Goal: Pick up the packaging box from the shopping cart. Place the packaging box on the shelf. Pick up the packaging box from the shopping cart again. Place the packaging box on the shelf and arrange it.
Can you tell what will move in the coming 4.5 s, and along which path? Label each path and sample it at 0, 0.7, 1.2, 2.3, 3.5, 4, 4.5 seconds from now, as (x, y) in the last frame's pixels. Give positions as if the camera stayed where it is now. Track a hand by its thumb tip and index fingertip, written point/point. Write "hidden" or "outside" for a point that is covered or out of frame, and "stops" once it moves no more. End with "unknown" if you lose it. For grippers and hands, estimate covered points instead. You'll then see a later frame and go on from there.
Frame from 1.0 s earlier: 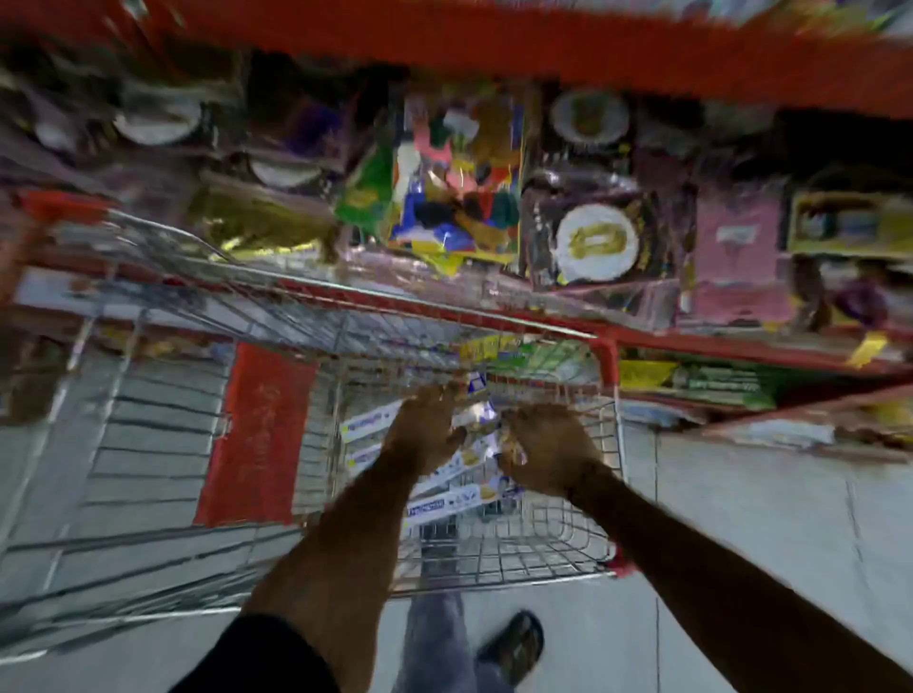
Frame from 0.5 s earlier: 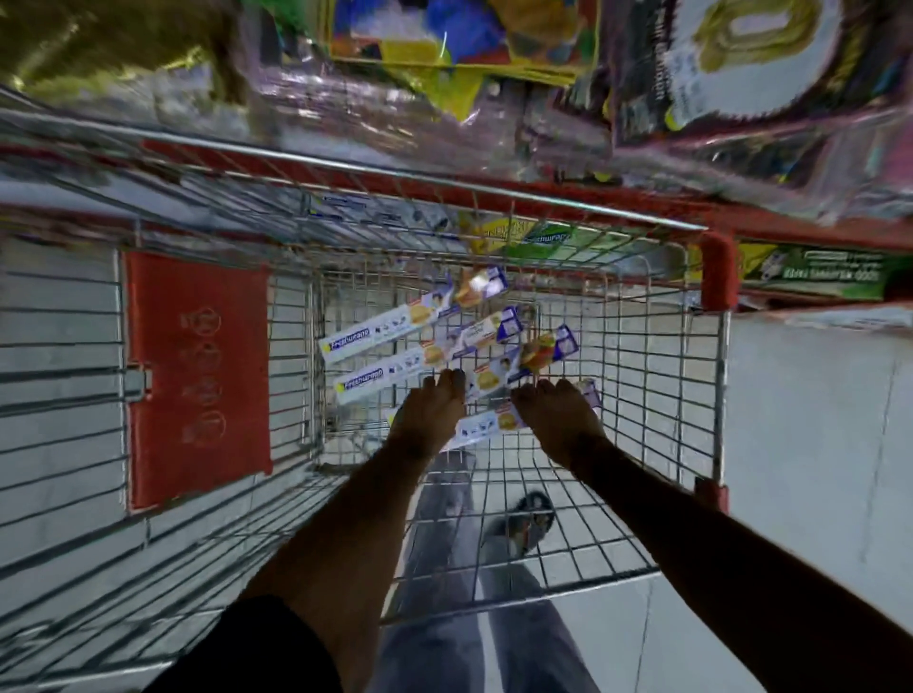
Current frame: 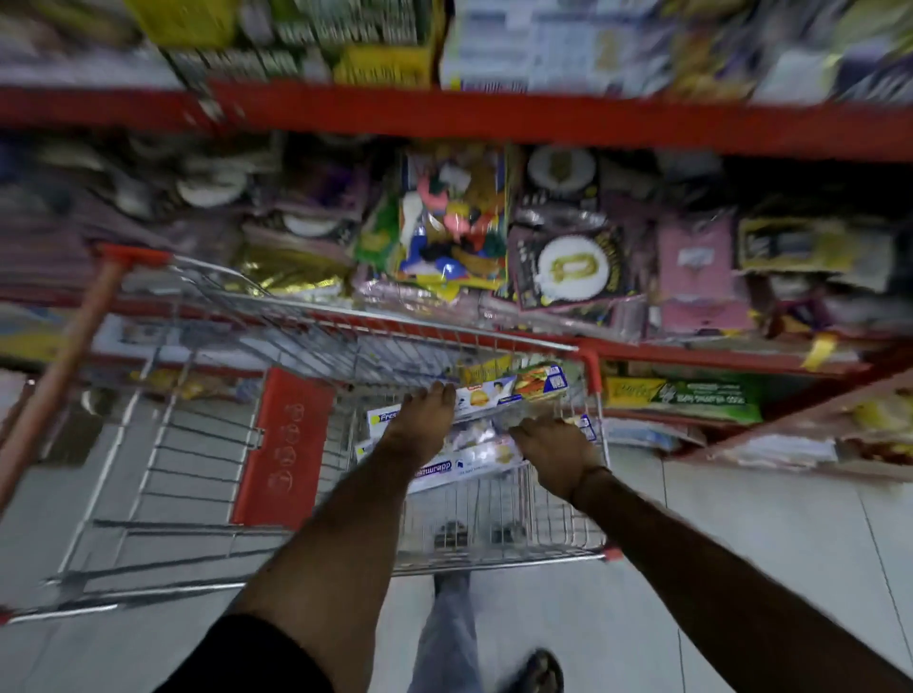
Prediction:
long white Freshwrapp box: (468, 399) (605, 12) outside outside stops
long white Freshwrapp box: (496, 454) (651, 144) (649, 71) (593, 16) hidden hidden (618, 16)
long white Freshwrapp box: hidden hidden hidden hidden (424, 431) (430, 402) (520, 205)
long white Freshwrapp box: (451, 439) hidden hidden hidden (428, 444) (463, 454) (550, 299)
left hand: (424, 450)/(435, 402) (513, 47)/outside (535, 21)/outside (532, 62)/outside (403, 451)/(408, 437) (396, 428)/(406, 409) (474, 243)/(500, 167)
right hand: (547, 452)/(520, 428) (751, 172)/(720, 131) (730, 121)/(707, 73) (664, 76)/outside (460, 453)/(454, 447) (503, 454)/(487, 437) (620, 308)/(592, 267)

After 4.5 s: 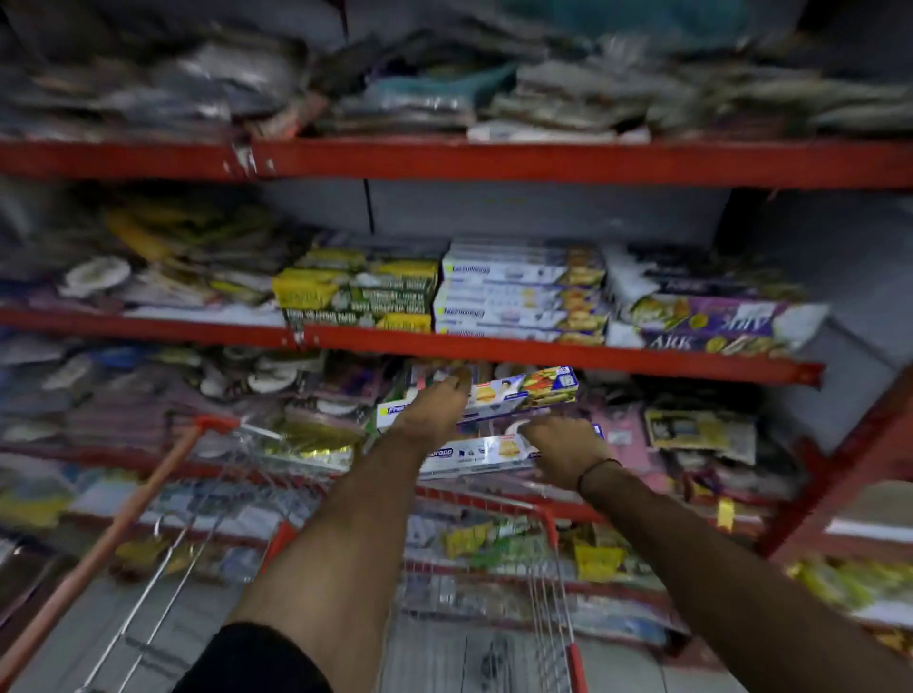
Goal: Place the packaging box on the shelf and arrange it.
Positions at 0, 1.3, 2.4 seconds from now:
long white Freshwrapp box: (478, 397) (515, 278) (516, 279)
long white Freshwrapp box: (494, 450) (515, 298) (515, 301)
left hand: (450, 417)/(465, 376) (512, 280)/(512, 270) (502, 311)/(497, 254)
right hand: (538, 458)/(520, 433) (559, 302)/(547, 276) (525, 309)/(551, 264)

